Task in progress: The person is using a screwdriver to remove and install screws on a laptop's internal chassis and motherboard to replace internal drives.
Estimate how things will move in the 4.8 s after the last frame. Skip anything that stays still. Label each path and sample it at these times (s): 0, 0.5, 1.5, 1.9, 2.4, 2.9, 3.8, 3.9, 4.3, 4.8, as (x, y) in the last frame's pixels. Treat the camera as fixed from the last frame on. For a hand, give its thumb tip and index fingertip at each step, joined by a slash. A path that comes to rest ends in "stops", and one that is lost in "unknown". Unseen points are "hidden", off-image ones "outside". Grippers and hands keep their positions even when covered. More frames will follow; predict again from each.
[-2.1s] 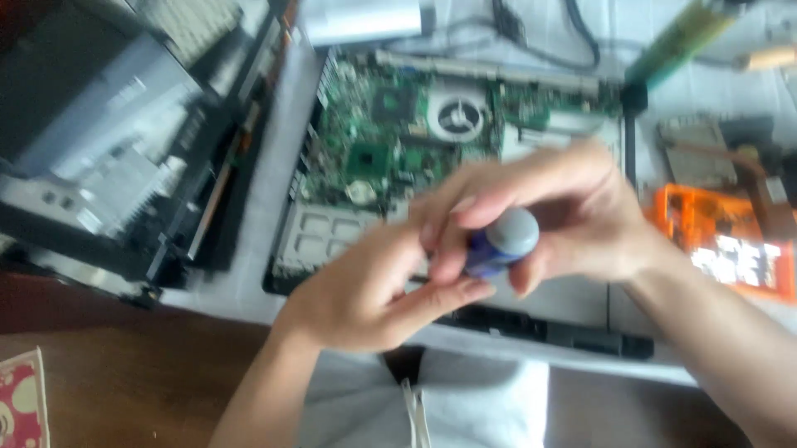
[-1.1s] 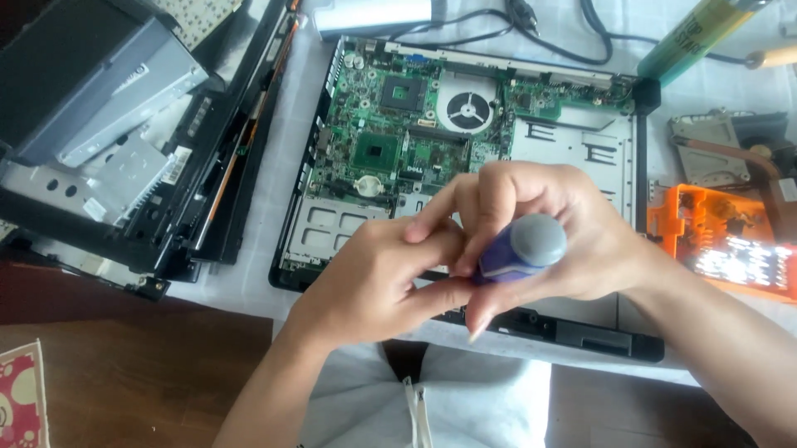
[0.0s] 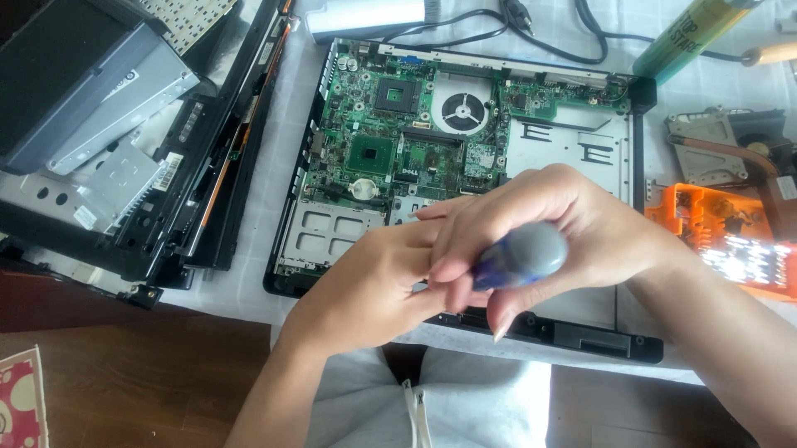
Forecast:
blue screwdriver with grey cap: (508, 261) (477, 264) (513, 250) (493, 235) hidden hidden (469, 262) (472, 253) (469, 251) (503, 263)
left hand: (474, 302)/(478, 296) (464, 294)/(461, 303) (454, 283)/(456, 296) (510, 310)/(503, 186) (589, 337)/(610, 271) (533, 285)/(565, 316) (472, 245)/(505, 261) (500, 278)/(527, 238) (519, 286)/(526, 235) (519, 307)/(575, 246)
right hand: (498, 337)/(450, 282) (486, 301)/(444, 262) (487, 317)/(432, 272) (473, 297)/(450, 256) (496, 300)/(494, 302) (503, 284)/(476, 282) (479, 291)/(448, 274) (480, 290)/(460, 275) (472, 284)/(446, 250) (520, 302)/(478, 262)

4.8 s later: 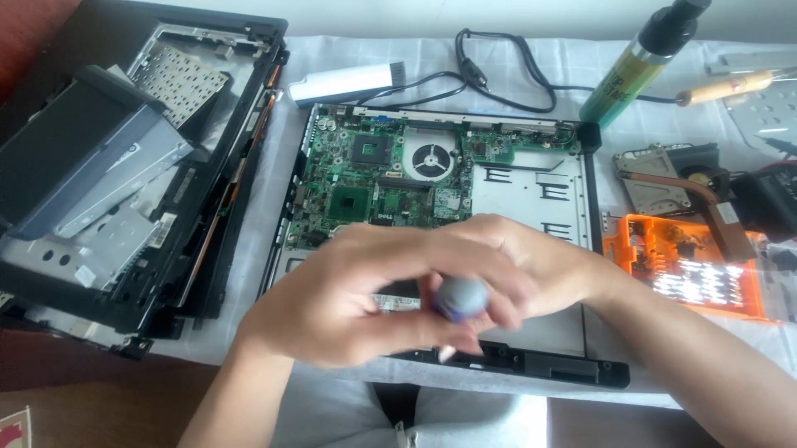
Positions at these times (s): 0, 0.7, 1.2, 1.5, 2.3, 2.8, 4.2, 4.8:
blue screwdriver with grey cap: (456, 300) (431, 256) (402, 265) (397, 268) (399, 266) (395, 270) stops
left hand: (467, 339)/(499, 284) (432, 265)/(460, 230) (403, 292)/(430, 236) (400, 294)/(425, 239) (404, 289)/(429, 236) (401, 293)/(424, 240) stops
right hand: (474, 334)/(444, 298) (706, 234)/(699, 224) (675, 260)/(674, 259) (687, 249)/(667, 236) (702, 235)/(722, 276) (686, 235)/(666, 221) (728, 281)/(679, 289) (732, 287)/(674, 274)

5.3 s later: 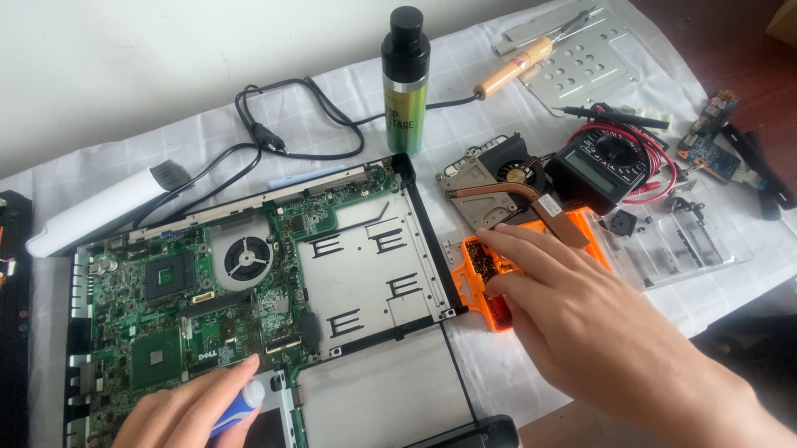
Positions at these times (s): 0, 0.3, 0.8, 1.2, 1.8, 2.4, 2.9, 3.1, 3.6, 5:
blue screwdriver with grey cap: (233, 409) (233, 409) (235, 406) (233, 410) outside outside outside (68, 421) (198, 338) outside
left hand: (255, 429)/(256, 358) (254, 426)/(256, 356) (255, 425)/(256, 358) (252, 424)/(257, 358) outside outside outside outside outside outside
right hand: (506, 301)/(495, 296) (492, 301)/(490, 298) (495, 294)/(492, 298) (501, 300)/(482, 297) outside outside outside (74, 409)/(51, 398) (181, 266)/(176, 281) outside

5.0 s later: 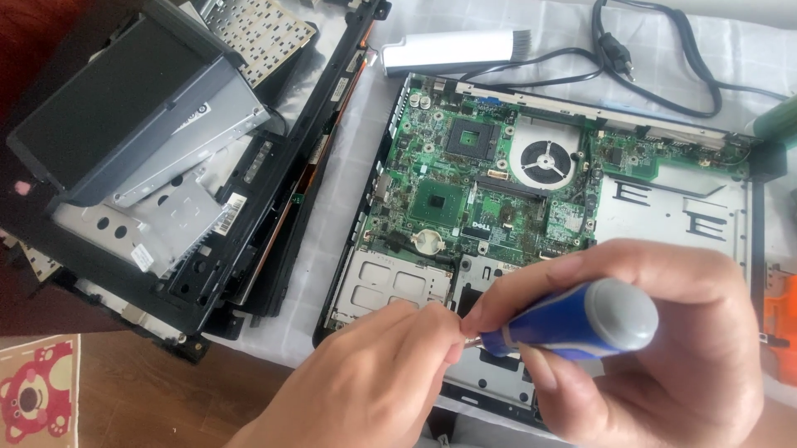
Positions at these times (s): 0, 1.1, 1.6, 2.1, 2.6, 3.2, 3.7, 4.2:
blue screwdriver with grey cap: (548, 326) (519, 332) (490, 345) (492, 341) (494, 343) (488, 315) (461, 400) (460, 429)
left hand: (444, 353)/(446, 369) (419, 348)/(442, 352) (417, 339)/(428, 344) (419, 340)/(431, 342) (431, 342)/(431, 340) (464, 346)/(454, 354) (455, 360)/(439, 371) (458, 371)/(447, 372)
right hand: (527, 352)/(525, 292) (495, 378)/(507, 296) (459, 396)/(462, 351) (471, 393)/(482, 295) (461, 391)/(451, 332) (486, 361)/(474, 294) (482, 390)/(444, 355) (484, 415)/(440, 380)

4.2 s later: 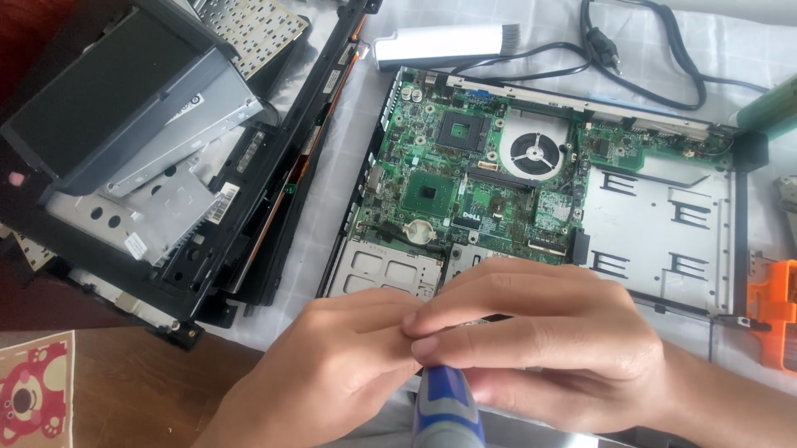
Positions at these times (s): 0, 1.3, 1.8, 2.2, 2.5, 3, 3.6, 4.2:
blue screwdriver with grey cap: (445, 398) (476, 356) (505, 312) (472, 305) (445, 320) (473, 334) (468, 338) (482, 338)
left hand: (447, 350)/(436, 352) (443, 345)/(446, 350) (473, 341)/(469, 321) (457, 358)/(475, 298) (446, 342)/(445, 325) (452, 350)/(456, 339) (452, 349)/(454, 341) (457, 349)/(452, 346)
right hand: (469, 385)/(426, 353) (476, 381)/(446, 307) (465, 370)/(508, 246) (457, 358)/(478, 319) (460, 367)/(426, 304) (450, 391)/(428, 327) (437, 399)/(424, 324) (446, 388)/(426, 332)

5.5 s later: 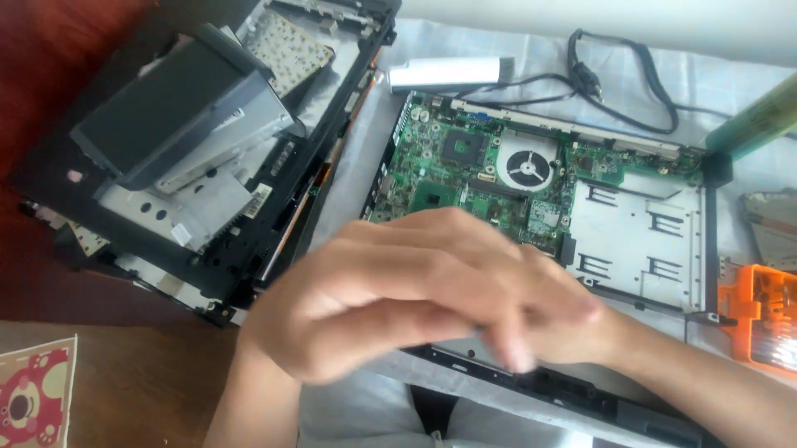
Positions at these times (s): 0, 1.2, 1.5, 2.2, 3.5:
blue screwdriver with grey cap: hidden (450, 316) (456, 312) (639, 143) (622, 225)
left hand: (472, 306)/(513, 340) (486, 285)/(464, 275) (468, 330)/(445, 321) (537, 250)/(552, 182) (526, 271)/(530, 265)
right hand: (470, 315)/(449, 315) (440, 324)/(431, 323) (443, 328)/(442, 325) (589, 187)/(570, 192) (594, 252)/(569, 216)

